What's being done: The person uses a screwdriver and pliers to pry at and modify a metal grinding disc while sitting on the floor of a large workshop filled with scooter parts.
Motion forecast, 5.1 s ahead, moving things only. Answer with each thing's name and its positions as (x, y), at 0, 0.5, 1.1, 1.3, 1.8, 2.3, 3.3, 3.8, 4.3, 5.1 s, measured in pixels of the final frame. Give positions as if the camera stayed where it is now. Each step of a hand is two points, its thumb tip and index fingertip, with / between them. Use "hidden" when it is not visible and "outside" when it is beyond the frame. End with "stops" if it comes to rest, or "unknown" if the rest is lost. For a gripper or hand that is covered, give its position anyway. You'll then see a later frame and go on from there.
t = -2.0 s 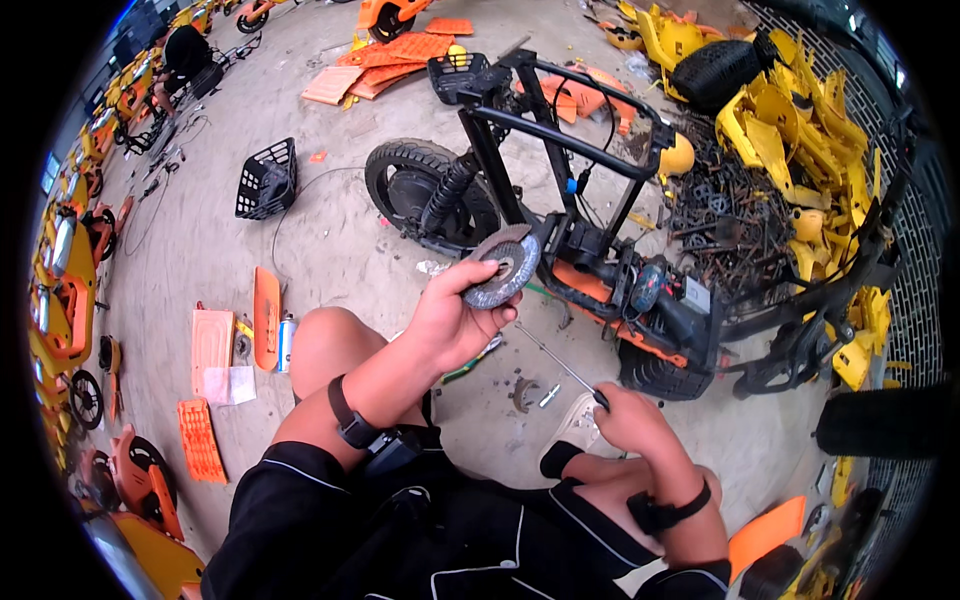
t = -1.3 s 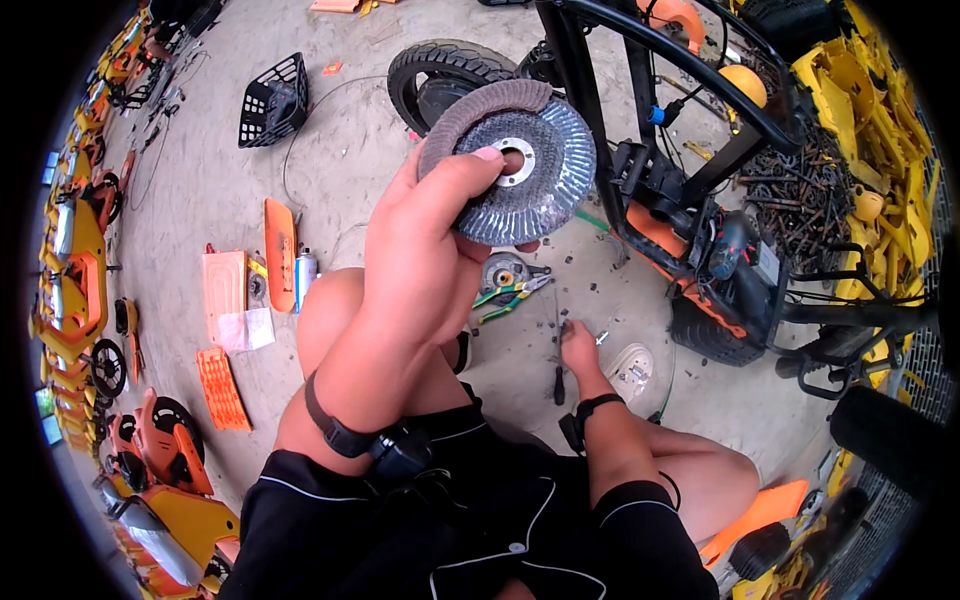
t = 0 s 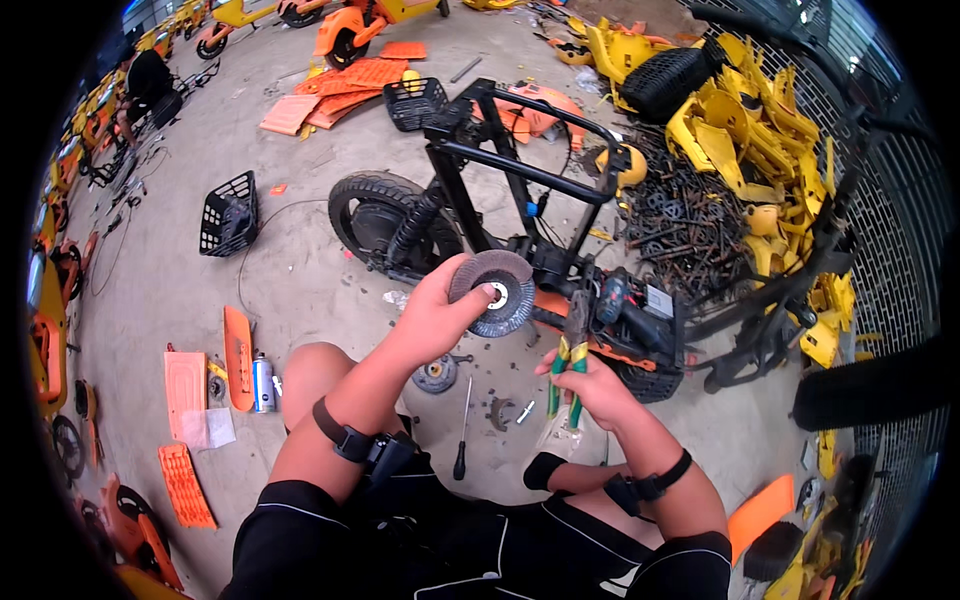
flap grinding disc: (492, 294) (514, 345) (526, 352) (524, 353) (521, 354) (513, 361) (500, 407) (456, 339) (514, 356) (533, 361)
green and yellow pliers: (571, 360) (594, 396) (607, 392) (607, 394) (603, 400) (600, 409) (603, 425) (665, 378) (623, 399) (616, 388)
left hand: (493, 290)/(494, 271) (515, 343)/(512, 327) (532, 352)/(526, 334) (530, 354)/(525, 338) (525, 353)/(520, 342) (516, 357)/(506, 349) (503, 404)/(491, 397) (462, 328)/(462, 320) (516, 339)/(519, 335) (535, 363)/(526, 349)
right hand: (554, 382)/(544, 367) (561, 420)/(556, 392) (569, 421)/(563, 386) (567, 422)/(564, 386) (551, 415)/(561, 394) (544, 420)/(558, 410) (560, 453)/(572, 433) (634, 398)/(645, 390) (585, 427)/(580, 394) (582, 421)/(576, 388)

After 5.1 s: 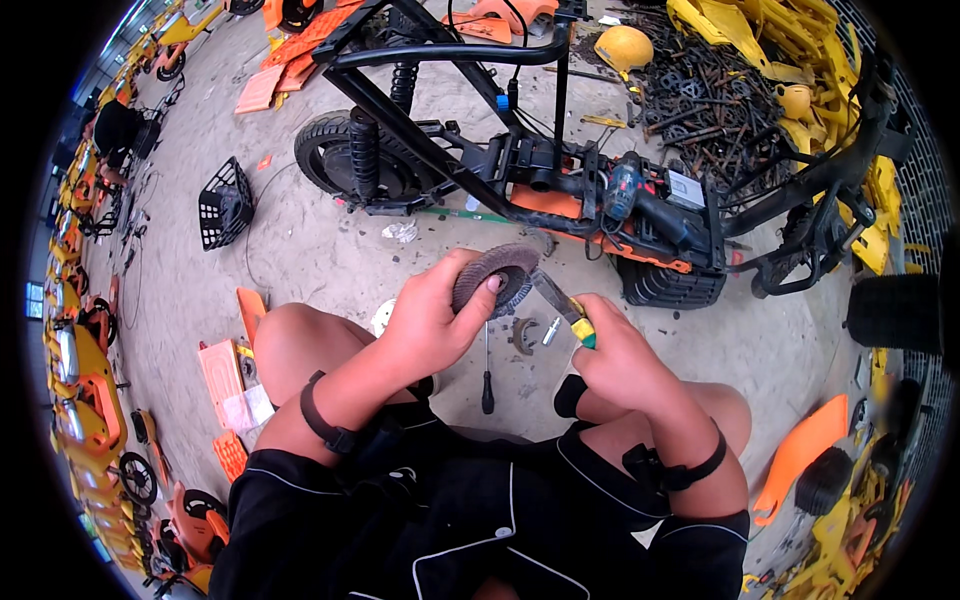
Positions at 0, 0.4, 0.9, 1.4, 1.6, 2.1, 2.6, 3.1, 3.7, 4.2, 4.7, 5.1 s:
flap grinding disc: (497, 282) (497, 285) (498, 288) (507, 267) (510, 266) (479, 280) (482, 276) (450, 262) (472, 284) (478, 286) (470, 289) (410, 260)
green and yellow pliers: (576, 321) (575, 323) (574, 324) (562, 307) (556, 300) (553, 312) (550, 310) (561, 314) (564, 310) (573, 311) (578, 292) (623, 292)
left hand: (497, 285)/(487, 268) (496, 290)/(487, 276) (496, 295)/(486, 278) (489, 290)/(489, 265) (491, 289)/(495, 271) (477, 274)/(470, 265) (475, 264)/(478, 258) (440, 245)/(462, 242) (467, 263)/(490, 258) (476, 268)/(495, 263) (469, 275)/(474, 266) (397, 241)/(414, 217)
right hand: (584, 349)/(575, 307) (576, 353)/(568, 316) (571, 342)/(569, 322) (571, 328)/(571, 313) (572, 324)/(571, 311) (566, 333)/(562, 319) (548, 331)/(544, 327) (561, 339)/(561, 331) (575, 334)/(558, 292) (585, 333)/(574, 296) (600, 310)/(593, 286) (643, 308)/(634, 287)

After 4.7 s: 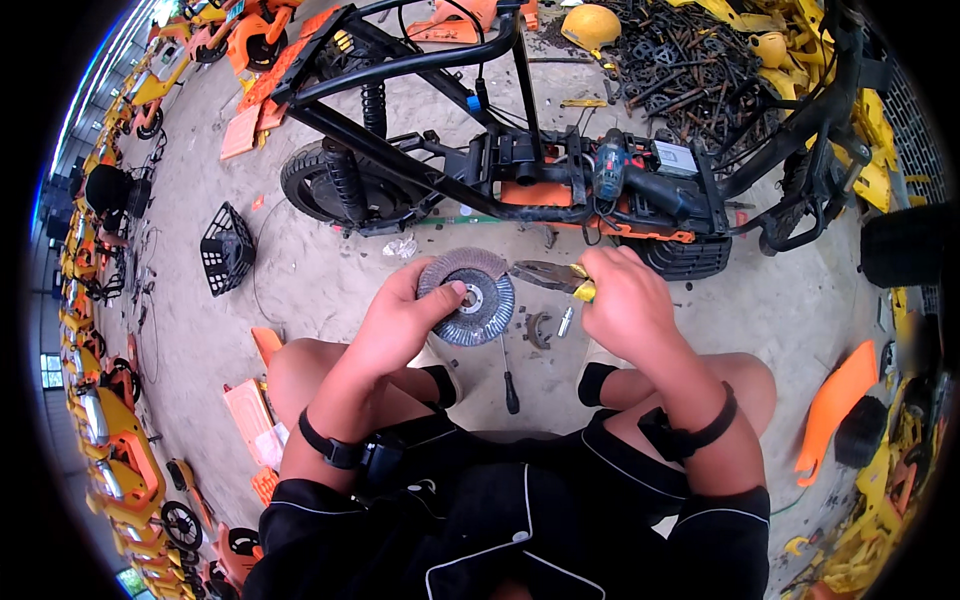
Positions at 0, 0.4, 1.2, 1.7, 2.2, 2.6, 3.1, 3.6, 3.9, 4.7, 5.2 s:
flap grinding disc: (466, 297) (399, 280) (467, 297) (468, 304) (456, 328) (455, 320) (456, 320) (454, 317) (453, 303) (476, 291) (480, 290)
green and yellow pliers: (578, 282) (625, 274) (584, 249) (580, 256) (561, 288) (561, 289) (562, 290) (558, 281) (562, 276) (555, 306) (552, 306)
left hand: (461, 284)/(467, 273) (382, 264)/(398, 236) (449, 291)/(478, 274) (454, 301)/(478, 287) (448, 322)/(472, 314) (443, 319)/(470, 315) (447, 319)/(462, 314) (444, 314)/(460, 301) (443, 297)/(457, 286) (471, 306)/(459, 266) (474, 308)/(461, 267)
right hand: (602, 296)/(592, 273) (648, 287)/(636, 267) (607, 247)/(587, 201) (599, 251)/(576, 208) (570, 274)/(567, 257) (575, 276)/(575, 271) (575, 282)/(571, 279) (571, 273)/(569, 262) (585, 267)/(576, 248) (566, 330)/(551, 302) (566, 332)/(551, 304)

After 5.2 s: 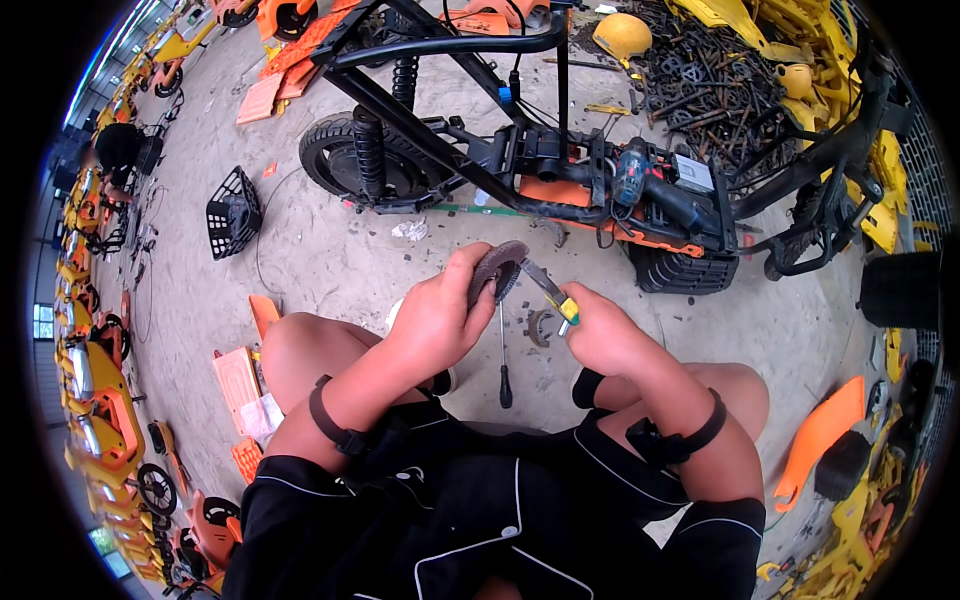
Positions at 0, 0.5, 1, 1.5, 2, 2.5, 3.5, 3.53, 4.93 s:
flap grinding disc: (497, 276) (501, 277) (500, 279) (504, 276) (512, 258) (462, 261) (485, 301) stops
green and yellow pliers: (562, 301) (560, 306) (555, 306) (552, 299) (560, 285) (593, 262) (557, 276) (557, 276) (618, 267)
left hand: (489, 293)/(480, 251) (492, 300)/(482, 254) (491, 301)/(481, 255) (496, 299)/(488, 255) (488, 284)/(497, 254) (456, 276)/(453, 246) (477, 294)/(503, 282) stops
right hand: (574, 329)/(561, 299) (571, 334)/(550, 307) (570, 335)/(545, 320) (565, 322)/(549, 309) (576, 307)/(565, 292) (606, 282)/(602, 270) (570, 278)/(563, 236) (569, 278)/(563, 236) (580, 271)/(585, 263)

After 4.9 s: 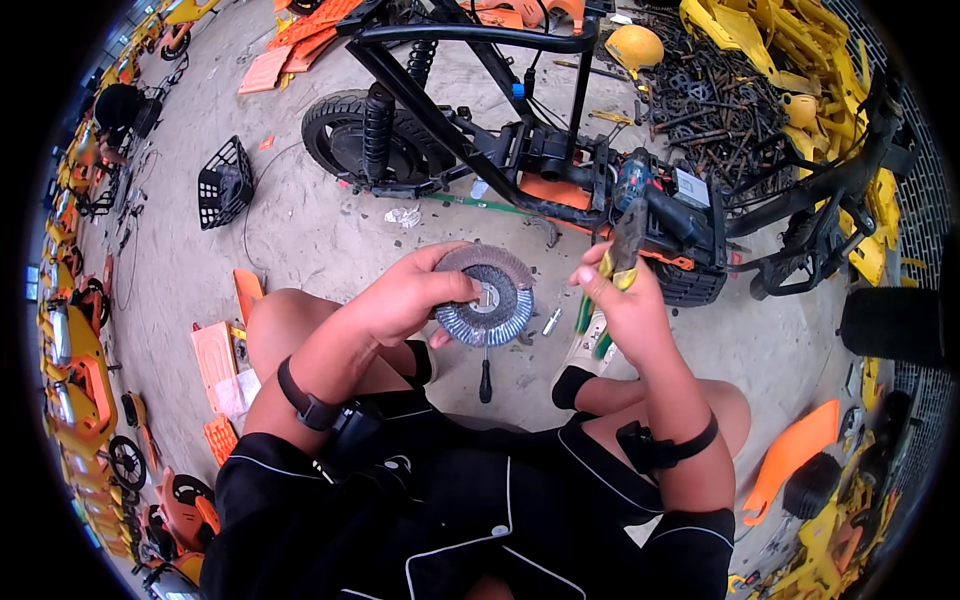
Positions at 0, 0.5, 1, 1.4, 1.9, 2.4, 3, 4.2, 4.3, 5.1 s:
flap grinding disc: (483, 295) (487, 296) (487, 296) (480, 289) (487, 279) (502, 262) (516, 271) stops
green and yellow pliers: (617, 270) (582, 284) (584, 281) (560, 282) (553, 273) (566, 249) (563, 253) (557, 263) (558, 265) (558, 256)
left hand: (475, 289)/(500, 275) (482, 288)/(507, 277) (483, 296)/(508, 283) (482, 289)/(488, 278) (493, 282)/(486, 269) (502, 259)/(495, 239) (515, 271)/(512, 253) (506, 259)/(501, 248) (506, 258)/(500, 247) (510, 255)/(503, 257)
right hand: (579, 271)/(584, 264) (590, 300)/(581, 255) (600, 280)/(595, 238) (574, 288)/(573, 257) (565, 278)/(571, 249) (580, 271)/(584, 236) (575, 265)/(579, 235) (571, 290)/(561, 253) (571, 290)/(560, 255) (572, 280)/(572, 261)

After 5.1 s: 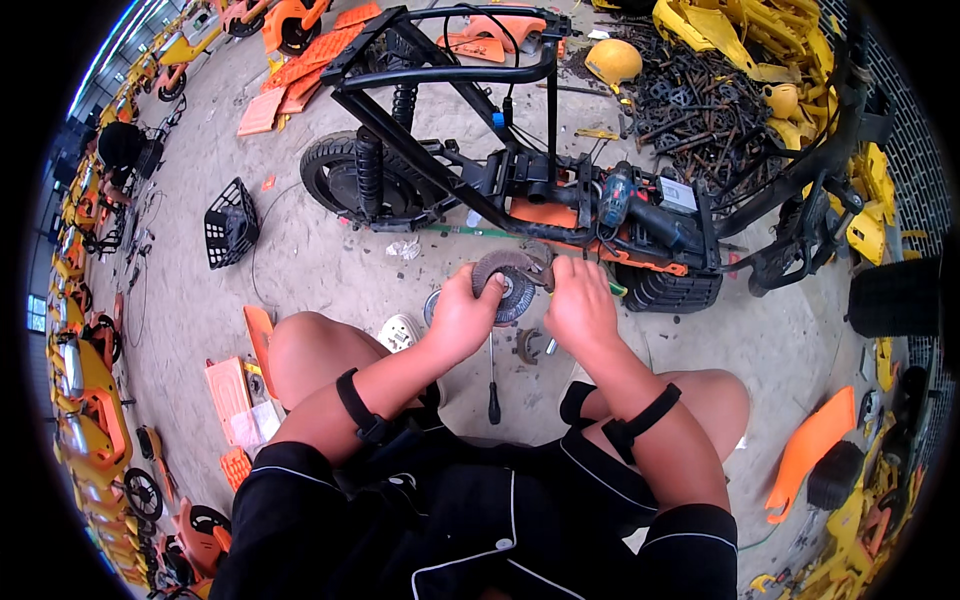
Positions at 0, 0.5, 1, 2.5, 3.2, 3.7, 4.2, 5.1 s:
flap grinding disc: (506, 286) (504, 267) (504, 260) (496, 282) (499, 285) (491, 279) (520, 251) (484, 227)
green and yellow pliers: (547, 274) (545, 264) (561, 260) (563, 291) (564, 289) (558, 279) (562, 240) (578, 281)
left hand: (500, 277)/(496, 280) (501, 258)/(496, 252) (506, 256)/(503, 242) (486, 284)/(501, 272) (494, 285)/(499, 270) (494, 281)/(492, 262) (515, 247)/(503, 243) (479, 212)/(481, 209)
right hand: (564, 296)/(561, 278) (559, 291)/(556, 267) (574, 288)/(570, 253) (570, 292)/(565, 250) (571, 294)/(571, 253) (568, 286)/(567, 251) (574, 266)/(577, 247) (581, 308)/(551, 267)

